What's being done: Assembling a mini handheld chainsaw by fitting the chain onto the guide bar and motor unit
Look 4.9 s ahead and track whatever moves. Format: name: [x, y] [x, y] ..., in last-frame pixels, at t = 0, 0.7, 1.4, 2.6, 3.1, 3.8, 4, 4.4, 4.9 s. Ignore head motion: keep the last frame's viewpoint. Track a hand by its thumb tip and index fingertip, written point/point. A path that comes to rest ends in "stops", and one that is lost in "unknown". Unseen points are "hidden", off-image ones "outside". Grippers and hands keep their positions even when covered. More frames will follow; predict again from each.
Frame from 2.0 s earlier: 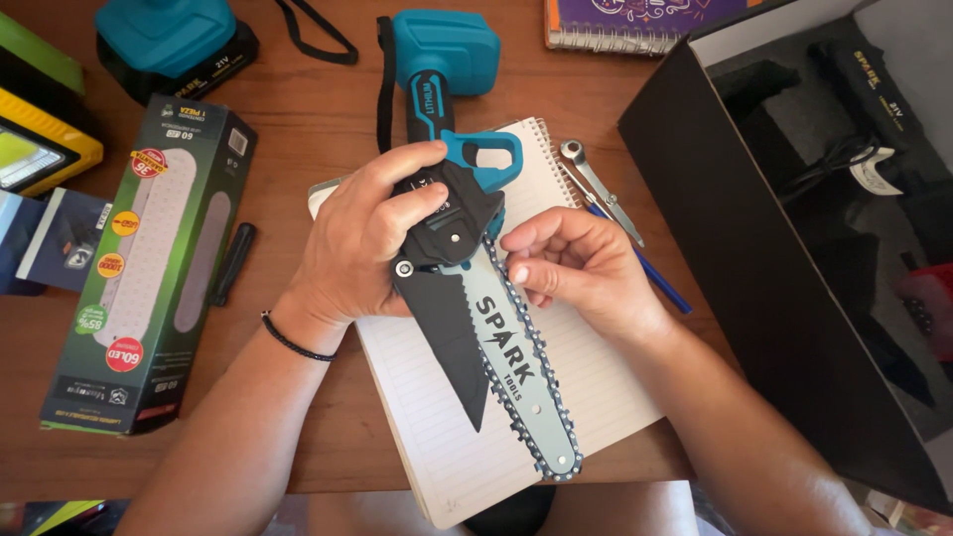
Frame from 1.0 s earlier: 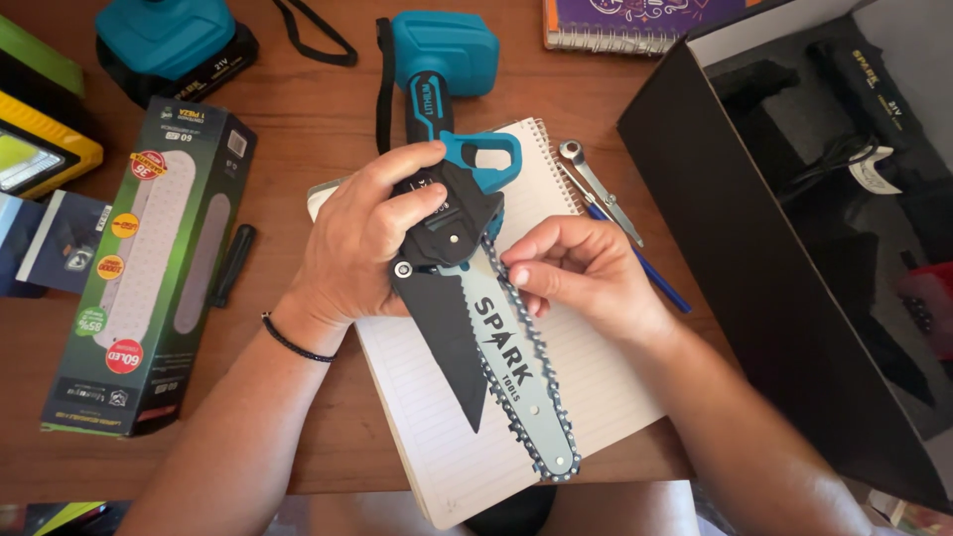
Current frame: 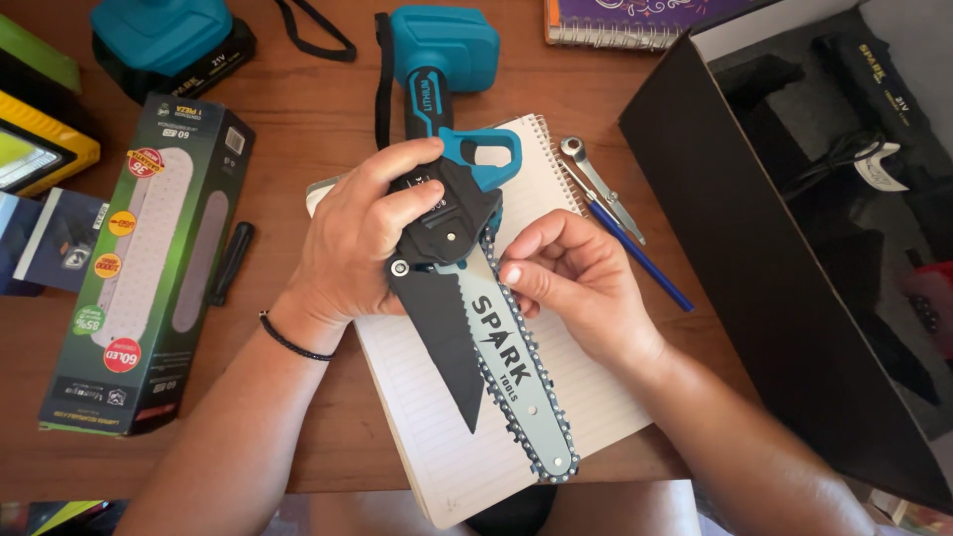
left hand: [454, 276]/[440, 192] [460, 270]/[441, 189] [459, 269]/[442, 190] [460, 273]/[445, 190] [466, 260]/[447, 193] [466, 268]/[441, 195] [466, 266]/[441, 193] [466, 261]/[442, 190] [470, 269]/[443, 172]
right hand: [506, 275]/[514, 253] [500, 276]/[498, 230] [502, 278]/[504, 232] [503, 272]/[502, 251] [508, 265]/[502, 250] [509, 271]/[509, 234] [512, 266]/[508, 230] [508, 266]/[501, 225] [513, 264]/[496, 226]

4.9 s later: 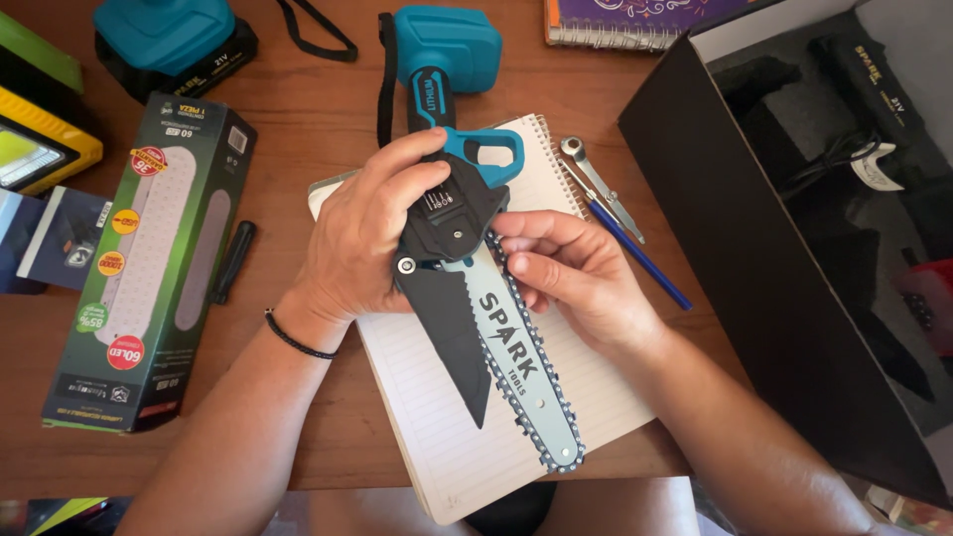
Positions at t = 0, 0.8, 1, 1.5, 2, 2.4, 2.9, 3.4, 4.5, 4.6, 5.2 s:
black chainsaw side cover: [451, 211] [453, 210] [452, 211] [453, 210] [452, 210] [453, 210] [450, 212] [452, 211] [440, 203] [436, 197] [435, 183]
silver SPARK guide bar: [515, 351] [516, 350] [516, 350] [518, 351] [515, 351] [516, 349] [512, 353] [532, 331] [521, 332] [516, 335] [522, 350]
metal saw chain: [541, 339] [540, 340] [541, 340] [543, 339] [539, 339] [539, 339] [534, 342] [551, 319] [542, 324] [541, 338] [549, 354]
left hand: [475, 265]/[449, 169] [477, 268]/[451, 170] [478, 266]/[453, 171] [479, 263]/[453, 170] [477, 264]/[451, 166] [477, 263]/[448, 165] [464, 270]/[446, 169] [470, 282]/[443, 171] [425, 248]/[430, 164] [420, 235]/[426, 162] [428, 215]/[424, 156]
right hand: [516, 262]/[499, 224] [509, 265]/[501, 227] [511, 264]/[501, 230] [512, 255]/[506, 219] [511, 261]/[519, 220] [519, 257]/[521, 228] [530, 256]/[503, 247] [483, 306]/[496, 241] [527, 272]/[494, 249] [507, 291]/[484, 255] [517, 294]/[484, 265]

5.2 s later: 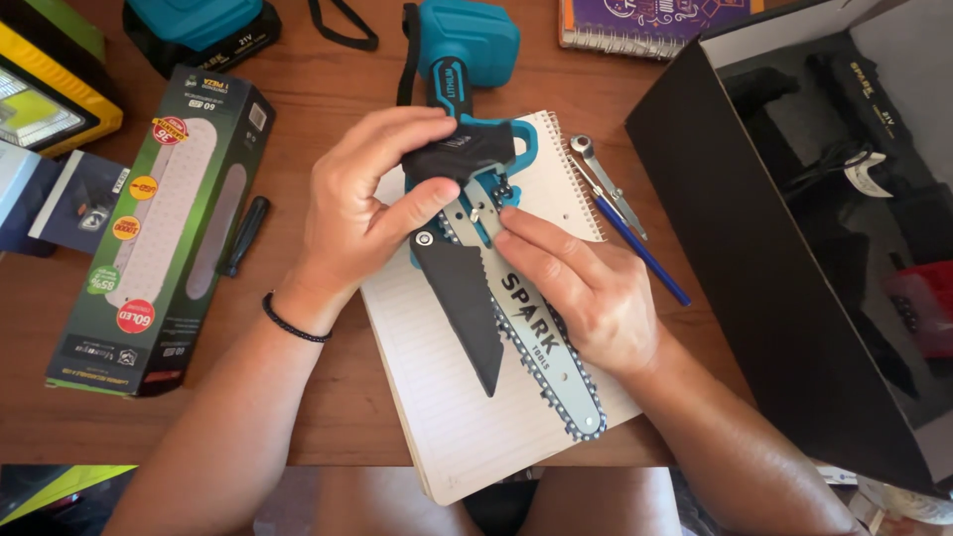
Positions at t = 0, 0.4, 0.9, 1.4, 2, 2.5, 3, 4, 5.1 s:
black chainsaw side cover: [459, 155] [452, 153] [414, 135] [369, 158] [378, 175] [389, 197] stops
metal saw chain: [560, 323] [561, 335] [564, 334] [564, 334] [567, 343] [572, 344] [567, 337] stops
left hand: [452, 182]/[451, 128] [454, 178]/[444, 136] [421, 152]/[406, 117] [412, 165]/[364, 146] [465, 184]/[442, 167] [448, 167]/[438, 176] [450, 150]/[444, 144] [457, 177]/[461, 163] [457, 188]/[461, 157]
right hand: [531, 265]/[501, 236] [528, 271]/[504, 245] [527, 270]/[502, 244] [532, 268]/[509, 243] [535, 273]/[508, 251] [539, 273]/[507, 250] [553, 282]/[511, 244] [550, 279]/[506, 239] [539, 290]/[496, 257]

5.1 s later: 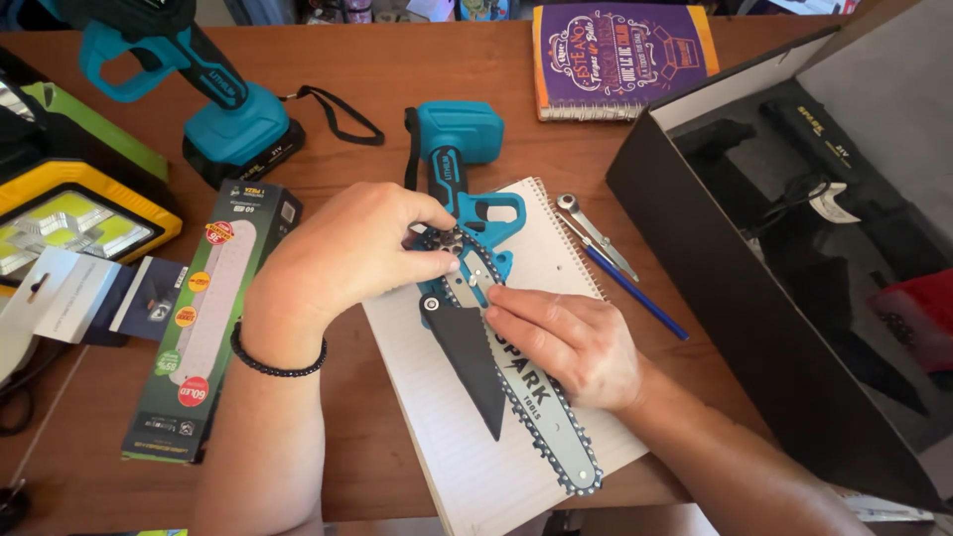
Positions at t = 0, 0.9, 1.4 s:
metal saw chain: [555, 383] [538, 366] [544, 372]
left hand: [450, 258]/[453, 230] [449, 267]/[440, 231] [434, 244]/[442, 236]
right hand: [520, 341]/[485, 315] [521, 234]/[509, 210] [510, 268]/[490, 262]

